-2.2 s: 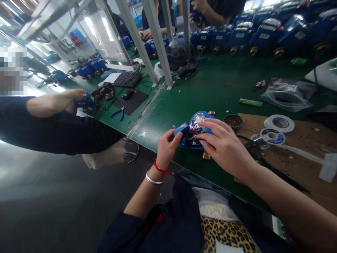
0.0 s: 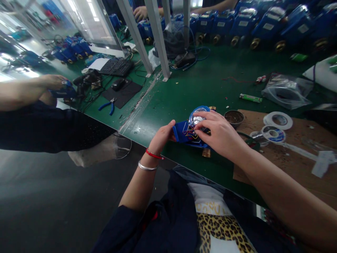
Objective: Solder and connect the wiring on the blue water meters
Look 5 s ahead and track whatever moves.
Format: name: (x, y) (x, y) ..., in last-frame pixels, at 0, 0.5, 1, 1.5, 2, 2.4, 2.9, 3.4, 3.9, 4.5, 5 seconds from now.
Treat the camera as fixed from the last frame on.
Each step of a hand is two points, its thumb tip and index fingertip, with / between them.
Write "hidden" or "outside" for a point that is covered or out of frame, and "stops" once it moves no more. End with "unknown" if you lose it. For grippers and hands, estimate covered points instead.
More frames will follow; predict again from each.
blue water meter with exposed wires: (198, 129) (203, 127) stops

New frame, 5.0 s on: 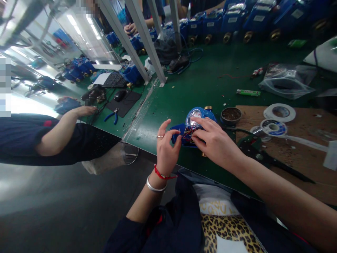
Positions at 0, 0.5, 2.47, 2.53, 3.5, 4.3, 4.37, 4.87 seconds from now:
blue water meter with exposed wires: (197, 127) (199, 129) (192, 136) (191, 136) (190, 139) (189, 141) (189, 141) (190, 138)
right hand: (194, 137)/(192, 139) (214, 133)/(210, 134) (262, 70)/(267, 62) (254, 73)/(258, 65) (177, 130)/(177, 130) (178, 132)/(174, 125) (178, 132)/(173, 125) (178, 135)/(169, 128)

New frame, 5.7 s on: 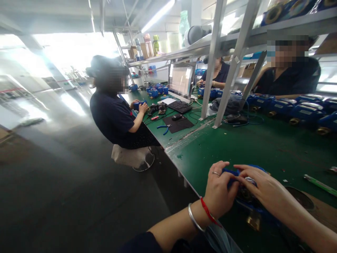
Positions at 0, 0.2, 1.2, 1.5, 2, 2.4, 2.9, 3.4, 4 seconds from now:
blue water meter with exposed wires: (249, 193) (249, 192) (263, 188) (260, 188) (258, 193) (256, 192) (254, 196) (251, 197) (257, 189)
round metal flux tin: (300, 200) (300, 200) (300, 200) (300, 200) (297, 198) (282, 189) (261, 176) (247, 183) (300, 171)
left hand: (238, 185)/(237, 180) (236, 185)/(236, 184) (245, 183)/(242, 183) (243, 182)/(242, 184) (239, 183)/(241, 184) (239, 183)/(239, 184) (237, 181)/(238, 183) (237, 182)/(238, 184) (240, 186)/(241, 189)
right hand: (238, 179)/(239, 181) (238, 178)/(239, 182) outside (310, 209)/(314, 187) (288, 197)/(292, 184) unknown

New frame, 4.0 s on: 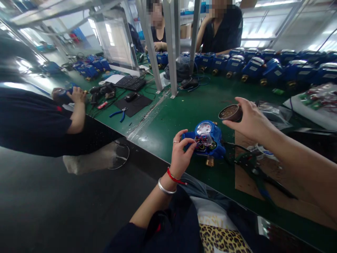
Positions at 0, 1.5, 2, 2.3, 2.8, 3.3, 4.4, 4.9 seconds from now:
round metal flux tin: (231, 114) (233, 130) stops
black soldering iron: hidden outside outside outside outside outside outside (302, 151)
right hand: (224, 122)/(235, 98) outside outside outside outside outside outside (280, 148)/(288, 141)

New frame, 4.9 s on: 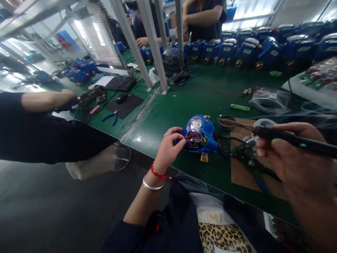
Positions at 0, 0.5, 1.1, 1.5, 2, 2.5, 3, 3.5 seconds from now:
black soldering iron: (295, 141) (251, 153) (246, 153) (247, 152) (249, 152) (250, 153) (263, 152) (300, 145)
right hand: (268, 141)/(277, 132) (221, 150)/(225, 143) (218, 149)/(221, 145) (218, 149)/(221, 144) (220, 148)/(224, 144) (220, 148)/(223, 144) (231, 148)/(236, 142) (273, 140)/(281, 134)

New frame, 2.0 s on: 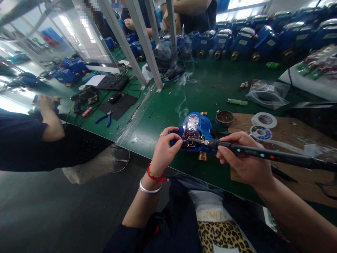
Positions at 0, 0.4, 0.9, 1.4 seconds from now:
black soldering iron: (249, 151) (250, 151) (264, 151) (303, 142)
right hand: (218, 148)/(222, 143) (219, 148)/(221, 143) (230, 147)/(234, 140) (274, 136)/(282, 130)

